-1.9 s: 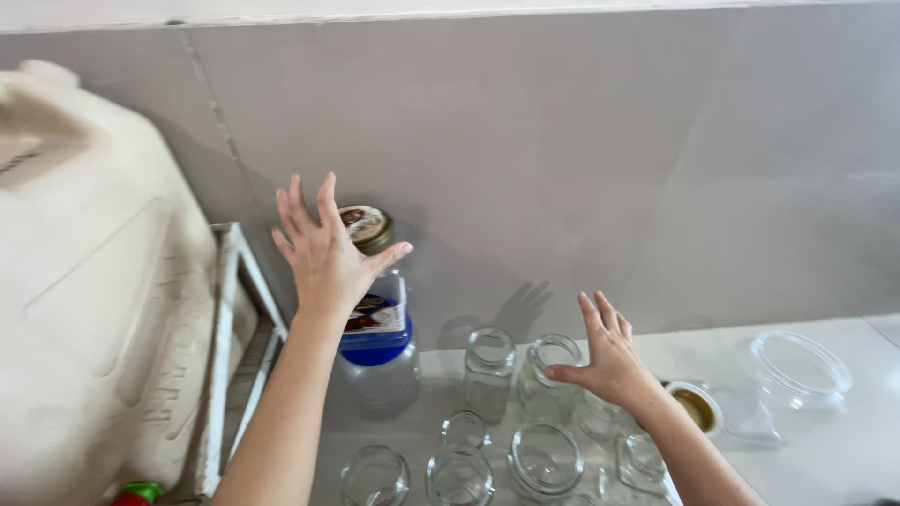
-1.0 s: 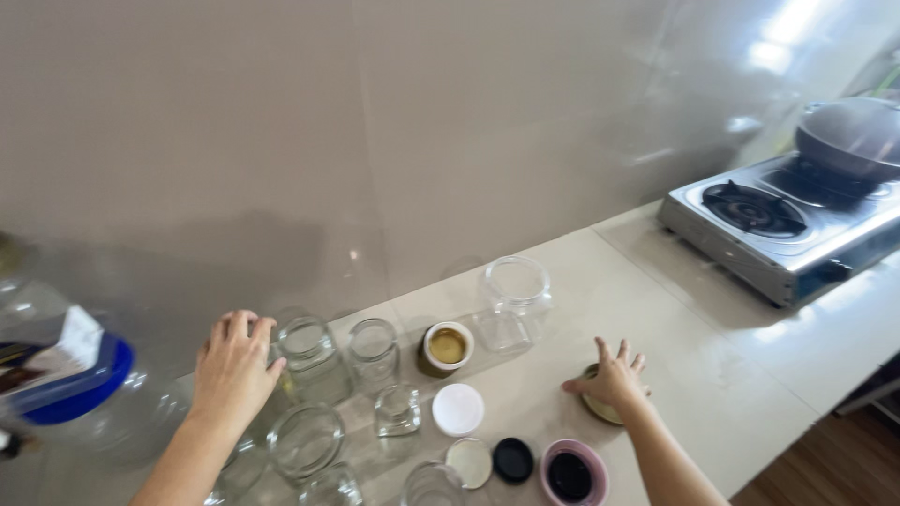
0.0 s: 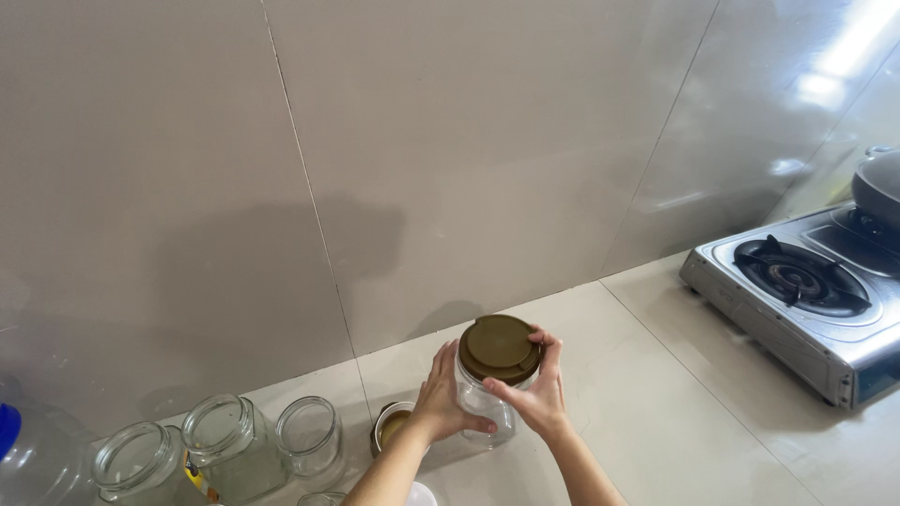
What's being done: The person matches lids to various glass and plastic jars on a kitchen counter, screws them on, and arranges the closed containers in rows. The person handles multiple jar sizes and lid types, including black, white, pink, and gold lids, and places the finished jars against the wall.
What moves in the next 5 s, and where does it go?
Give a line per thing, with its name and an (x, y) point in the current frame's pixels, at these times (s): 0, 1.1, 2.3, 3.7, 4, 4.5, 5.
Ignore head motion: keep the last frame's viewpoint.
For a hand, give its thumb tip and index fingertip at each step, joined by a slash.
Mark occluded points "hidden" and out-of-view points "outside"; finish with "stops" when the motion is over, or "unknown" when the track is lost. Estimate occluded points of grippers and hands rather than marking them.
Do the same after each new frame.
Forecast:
large clear plastic jar: (488, 403) (123, 499) outside outside outside outside (76, 462)
large round gold lid: (499, 349) outside outside outside outside outside outside
glass jar with yellow label: (148, 471) hidden hidden hidden hidden (183, 474) (199, 477)
left hand: (492, 435)/(455, 340) outside/(190, 377) outside outside/(3, 500) outside (198, 487)/(185, 458) (214, 498)/(205, 468)
right hand: (484, 380)/(527, 334) outside/(264, 349) outside outside outside outside (43, 479)/(16, 397)

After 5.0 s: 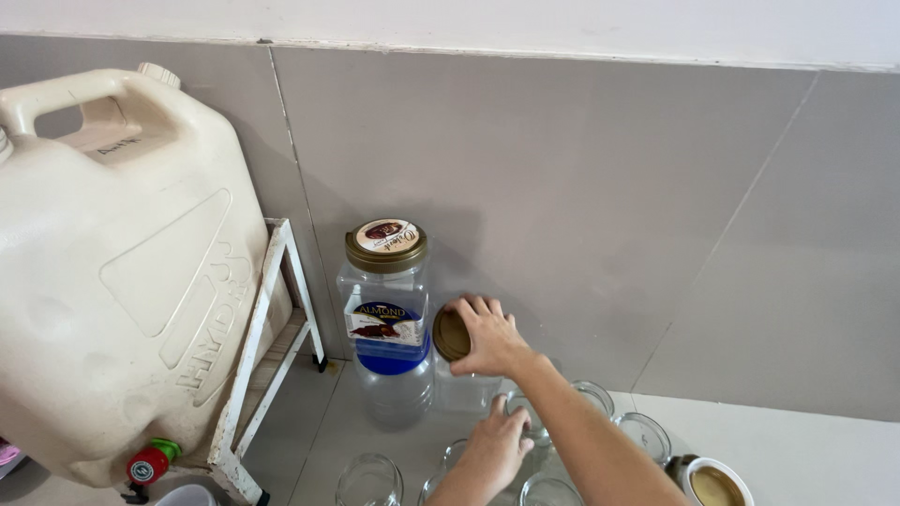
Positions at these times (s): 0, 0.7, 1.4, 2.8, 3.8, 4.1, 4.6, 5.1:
square gold lid: (682, 475) (682, 475) (682, 475) (682, 475) (682, 475) (682, 475) (647, 432) (530, 395)
white lid with nested small gold lid: (717, 485) (717, 485) (717, 485) (717, 485) outside outside stops
left hand: (531, 448)/(525, 420) (515, 476)/(508, 410) (387, 431)/(390, 391) (334, 473)/(356, 456) (669, 471)/(672, 460) (649, 485)/(647, 454) (652, 429)/(630, 402) (544, 445)/(479, 418)
right hand: (459, 374)/(451, 310) (451, 376)/(462, 319) (723, 504)/(729, 460) outside/(710, 475) outside outside/(715, 499) (678, 478)/(695, 450) (547, 443)/(521, 355)

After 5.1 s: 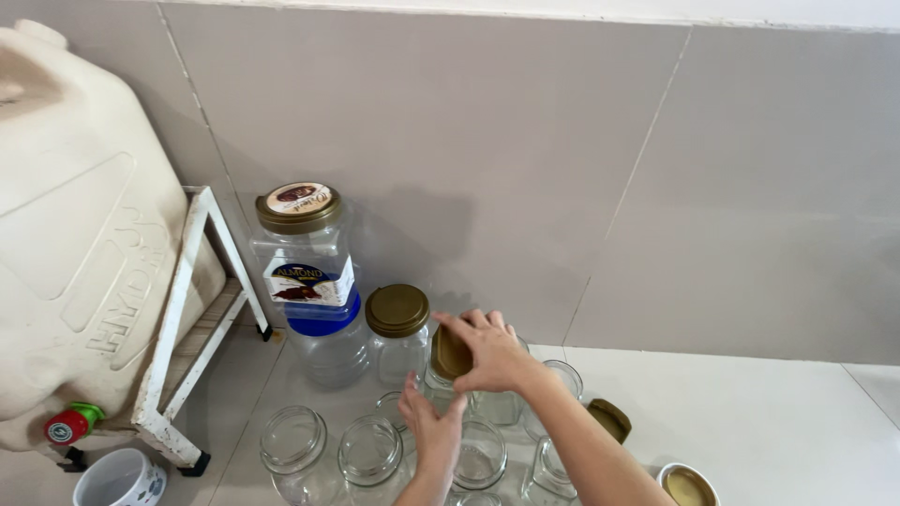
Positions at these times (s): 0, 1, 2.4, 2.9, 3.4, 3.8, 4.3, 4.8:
glass jar with yellow label: (447, 389) (455, 336) (448, 365) (471, 409) (469, 408) (454, 361) (458, 344) (460, 352)
square gold lid: (453, 350) (461, 288) (448, 280) (484, 314) (482, 318) (459, 288) (459, 296) (459, 314)
left hand: (465, 394)/(408, 374) (484, 340)/(437, 290) (475, 346)/(420, 265) (483, 386)/(442, 276) (480, 392)/(441, 280) (449, 364)/(415, 257) (392, 351)/(373, 298) (396, 368)/(386, 324)
right hand: (460, 389)/(438, 311) (460, 307)/(451, 247) (521, 303)/(511, 271) (491, 345)/(489, 270) (471, 348)/(476, 278) (447, 334)/(461, 264) (452, 324)/(461, 276) (455, 343)/(459, 294)

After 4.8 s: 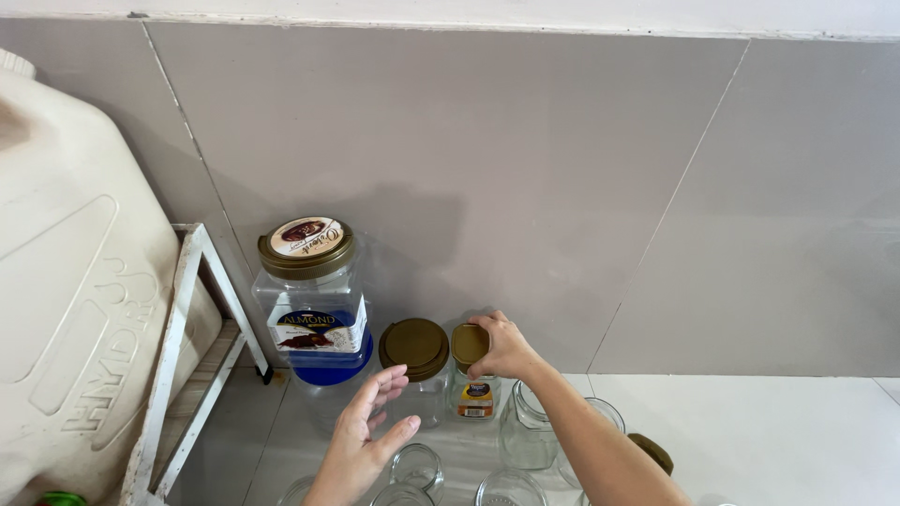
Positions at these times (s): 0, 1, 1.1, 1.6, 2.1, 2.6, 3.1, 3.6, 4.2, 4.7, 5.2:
tall plain glass jar: (529, 426) (529, 426) (529, 426) (525, 424) (525, 437) (539, 416) (541, 471) (516, 480) outside (516, 490) (509, 491)
square gold lid: (651, 454) (627, 463) (632, 470) (612, 384) (540, 395) (593, 375) (660, 493) (594, 472) outside (552, 492) (540, 456)
left hand: (418, 422)/(402, 370) (572, 464)/(566, 406) (560, 444)/(541, 375) (543, 449)/(515, 377) (541, 450)/(516, 384) (577, 418)/(535, 338) (603, 454)/(525, 349) (590, 458)/(494, 350) (574, 485)/(493, 373) (555, 457)/(492, 367) (556, 465)/(479, 377)
right hand: (472, 378)/(471, 322) (609, 489)/(625, 424) (615, 502)/(624, 429) (589, 396)/(605, 346) (533, 428)/(547, 389) (568, 391)/(566, 327) (590, 374)/(571, 326) (661, 423)/(616, 339) (538, 464)/(563, 379) (508, 450)/(560, 381) (502, 446)/(549, 379)

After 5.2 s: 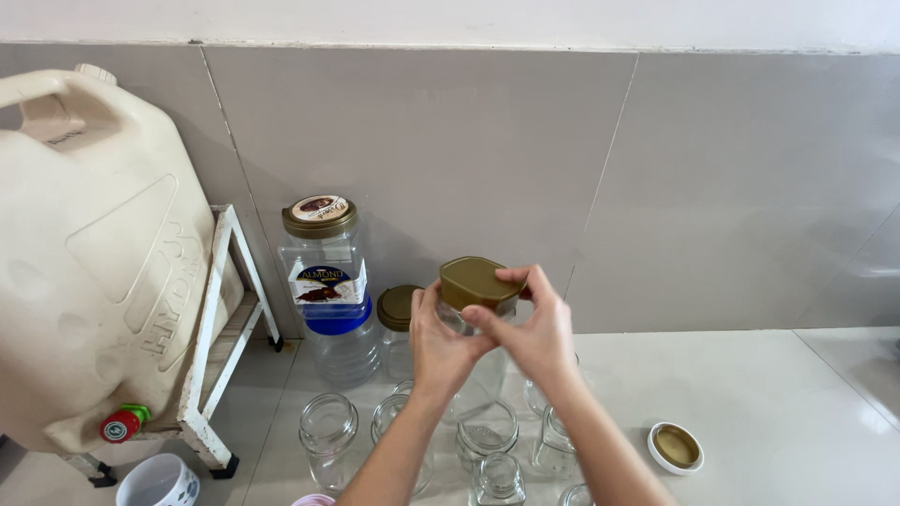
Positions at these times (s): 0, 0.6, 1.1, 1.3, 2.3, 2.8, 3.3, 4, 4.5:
tall plain glass jar: (475, 361) (468, 353) (461, 343) (465, 344) (462, 265) stops
square gold lid: (481, 284) (475, 288) (462, 286) (472, 288) (465, 219) stops
small round glass jar: (551, 370) (551, 370) (551, 370) (551, 370) (551, 370) (551, 370) (551, 370) (554, 383) (540, 398)
white plastic lid: (610, 446) (610, 446) (610, 446) (610, 446) (610, 446) (610, 446) (603, 462) (589, 345) (552, 360)
left hand: (505, 333)/(451, 283) (501, 336)/(422, 261) (490, 333)/(427, 266) (489, 340)/(427, 259) (475, 264)/(452, 220) (471, 337)/(446, 283) (474, 429)/(460, 389) (558, 404)/(512, 348) (553, 413)/(524, 360)
right hand: (465, 312)/(497, 273) (459, 324)/(499, 266) (448, 328)/(487, 272) (456, 333)/(491, 259) (456, 243)/(484, 204) (584, 340)/(593, 325) (595, 475)/(607, 440) (570, 362)/(595, 344) (554, 392)/(536, 338)

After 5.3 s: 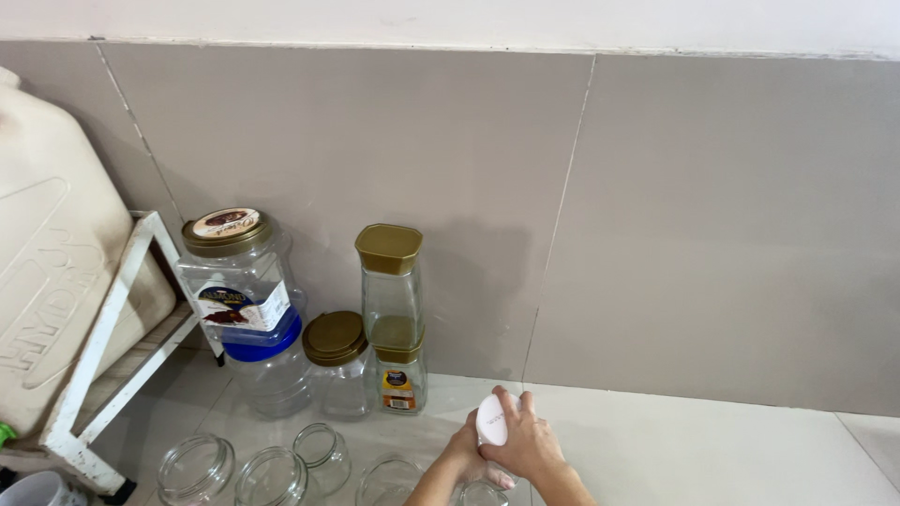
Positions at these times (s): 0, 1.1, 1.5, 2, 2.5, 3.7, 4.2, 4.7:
small round glass jar: (491, 457) (487, 442) (482, 435) (469, 395) (458, 389) (461, 407) stops
white plastic lid: (494, 420) (516, 423) (500, 402) (470, 361) (450, 359) (462, 373) stops
white lid with nested small gold lid: outside outside outside outside outside outside outside (463, 497)
left hand: (510, 487)/(486, 405) (489, 501)/(469, 373) (481, 485)/(459, 359) (398, 426)/(364, 363) (302, 446)/(274, 399) (471, 453)/(482, 435) (501, 503)/(511, 483) (445, 470)/(465, 428)
right hand: (489, 453)/(500, 388) (495, 443)/(505, 370) (473, 405)/(504, 346) (467, 392)/(472, 331) (455, 387)/(459, 334) outside outside outside

